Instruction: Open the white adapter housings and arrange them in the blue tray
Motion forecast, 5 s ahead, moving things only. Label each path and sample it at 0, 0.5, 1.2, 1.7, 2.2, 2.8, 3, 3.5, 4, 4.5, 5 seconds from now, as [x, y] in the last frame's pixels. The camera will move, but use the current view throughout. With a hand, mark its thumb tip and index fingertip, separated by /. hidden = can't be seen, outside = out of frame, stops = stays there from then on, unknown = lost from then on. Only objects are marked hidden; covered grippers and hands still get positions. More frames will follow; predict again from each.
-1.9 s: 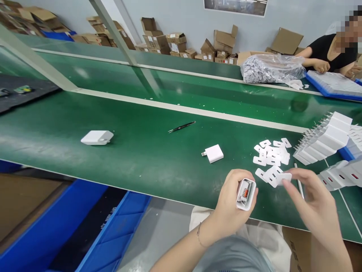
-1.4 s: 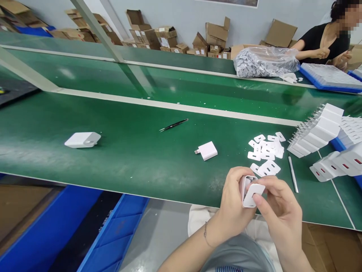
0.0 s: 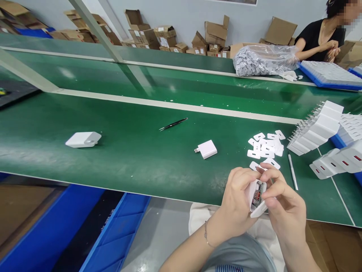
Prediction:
white USB adapter housing: [256, 195] [257, 198] [270, 183] [270, 185] [267, 182] [280, 207] [287, 200] [283, 185] [284, 188] [288, 208] [293, 236]
white slotted end cover: [261, 209] [265, 202] [277, 193] [275, 201] [271, 189] [278, 204] [286, 192] [282, 181] [289, 177] hidden hidden
left hand: [269, 200]/[259, 178] [264, 199]/[260, 182] [275, 209]/[259, 168] [271, 200]/[264, 171] [269, 190]/[260, 170] [276, 188]/[270, 184] [286, 182]/[280, 186] [285, 181]/[270, 174] [297, 201]/[282, 188] [298, 249]/[294, 187] outside/[316, 212]
right hand: [261, 199]/[260, 202] [254, 195]/[261, 193] [272, 189]/[261, 166] [277, 196]/[270, 171] [278, 184]/[267, 179] [299, 239]/[265, 196] [302, 204]/[274, 179] [299, 182]/[274, 175] [296, 176]/[279, 175] [284, 216]/[292, 190] [287, 236]/[307, 217]

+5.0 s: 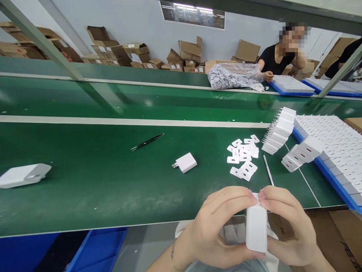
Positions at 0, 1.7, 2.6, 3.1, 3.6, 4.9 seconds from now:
white USB adapter housing: [256, 225] [327, 140] [294, 150] stops
white USB adapter housing: [186, 162] [186, 162] [199, 189] [223, 212] [223, 209] [228, 212]
silver craft knife: [268, 170] [268, 170] [267, 174] [274, 229] [271, 223] [277, 213]
left hand: [266, 257]/[265, 199] [181, 179]/[179, 166] [206, 196]/[197, 175] [235, 234]/[227, 191] [235, 238]/[227, 188] [241, 245]/[235, 190]
right hand: [258, 229]/[262, 205] [324, 146]/[305, 137] [278, 171]/[265, 173] [271, 248]/[265, 236] [265, 228]/[261, 221] [270, 220]/[262, 214]

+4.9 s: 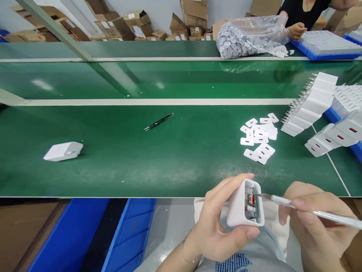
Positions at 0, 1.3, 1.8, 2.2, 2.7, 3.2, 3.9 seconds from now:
white USB adapter housing: [247, 203] [244, 204] [241, 208] [241, 208] [243, 207] [246, 207] [251, 211]
silver craft knife: [311, 211] hidden hidden hidden [323, 233] [323, 228] [326, 238]
left hand: [263, 243]/[254, 177] [246, 235]/[250, 182] [254, 248]/[250, 182] [259, 247]/[252, 183] [258, 245]/[252, 183] [258, 240]/[252, 181] [261, 253]/[254, 184]

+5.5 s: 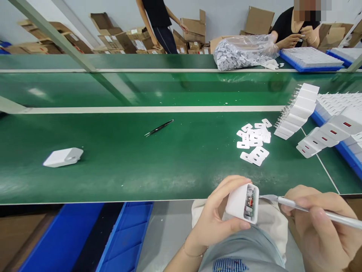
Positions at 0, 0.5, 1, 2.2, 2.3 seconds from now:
silver craft knife: [314, 212] [307, 226] [302, 234] [291, 202] [291, 202]
left hand: [254, 235]/[251, 186] [229, 206]/[248, 197] [231, 204]/[247, 194] [228, 206]/[249, 198] [229, 209]/[249, 198]
right hand: [313, 212]/[300, 209] [295, 228]/[286, 225] [290, 230]/[277, 227] [294, 203]/[283, 204] [296, 202]/[285, 204]

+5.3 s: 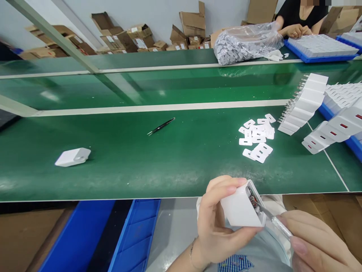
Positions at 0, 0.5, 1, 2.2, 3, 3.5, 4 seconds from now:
silver craft knife: hidden [285, 233] [306, 241] [306, 241] [316, 238] [289, 230] [290, 227]
left hand: [264, 231]/[236, 190] [267, 238]/[240, 189] [262, 225]/[238, 190] [259, 215]/[239, 190] [263, 228]/[239, 189] [261, 217]/[240, 189] [261, 220]/[241, 188]

